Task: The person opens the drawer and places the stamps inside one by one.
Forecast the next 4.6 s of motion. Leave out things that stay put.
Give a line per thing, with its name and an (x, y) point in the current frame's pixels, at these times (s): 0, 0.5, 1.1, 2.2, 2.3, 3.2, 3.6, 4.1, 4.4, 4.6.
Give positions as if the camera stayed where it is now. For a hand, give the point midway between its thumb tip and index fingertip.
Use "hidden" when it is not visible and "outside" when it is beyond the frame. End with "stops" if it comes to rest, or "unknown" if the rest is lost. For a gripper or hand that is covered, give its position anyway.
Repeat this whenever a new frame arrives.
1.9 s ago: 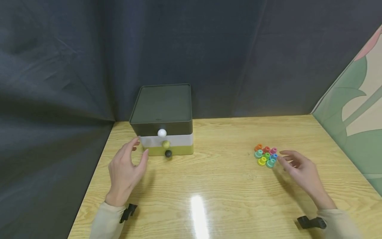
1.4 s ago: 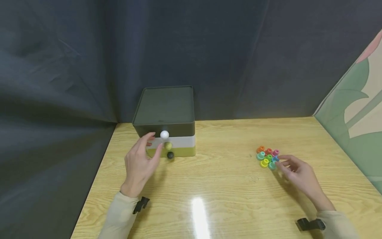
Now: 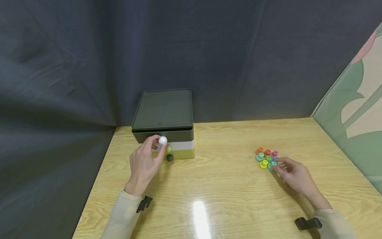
dark green drawer with white knob: (164, 135) (163, 138) (162, 141) (160, 150) stops
teal stamp: (272, 165) (272, 167) (274, 164) (269, 156) (267, 155) (257, 145) (248, 141) (234, 134) (227, 131) (223, 131)
left hand: (168, 142) (167, 145) (165, 150) (164, 161) (164, 162) (136, 136) stops
right hand: (277, 164) (278, 165) (281, 162) (274, 155) (273, 154) (263, 144) (255, 140) (240, 133) (233, 130) (228, 130)

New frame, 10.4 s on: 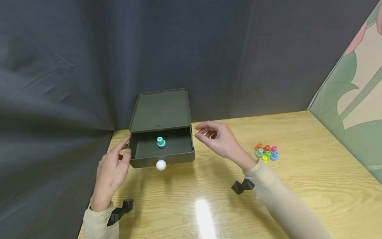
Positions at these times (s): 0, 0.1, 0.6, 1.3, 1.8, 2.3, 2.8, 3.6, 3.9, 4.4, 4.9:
right hand: (200, 133) (202, 135) (223, 138) (245, 147) (264, 149) (269, 152) (267, 156) stops

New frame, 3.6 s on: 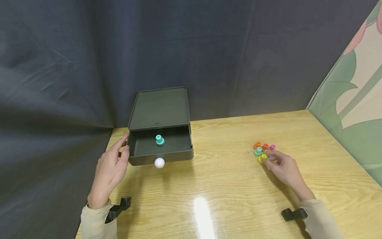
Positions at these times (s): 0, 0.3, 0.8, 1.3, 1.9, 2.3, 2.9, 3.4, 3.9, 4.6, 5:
yellow stamp: (261, 158) (261, 158) (260, 157) (259, 156) (257, 154) (254, 148) (246, 141) (237, 137) (231, 135) (223, 132) (217, 131)
right hand: (268, 157) (268, 157) (267, 156) (266, 156) (263, 154) (260, 147) (252, 140) (244, 136) (238, 135) (231, 133) (224, 132)

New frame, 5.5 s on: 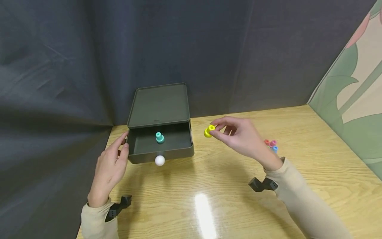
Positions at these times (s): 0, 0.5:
yellow stamp: (209, 131) (198, 130)
right hand: (216, 131) (204, 130)

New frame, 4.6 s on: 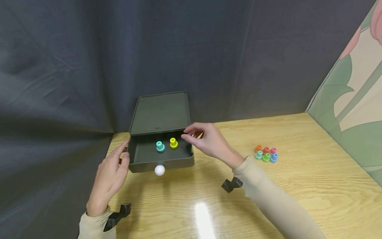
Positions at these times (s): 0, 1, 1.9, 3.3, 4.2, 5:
green stamp: (266, 157) (266, 157) hidden (267, 156) (265, 152) (236, 139)
right hand: (187, 136) (218, 143) (242, 151) (270, 154) (270, 150) (242, 139)

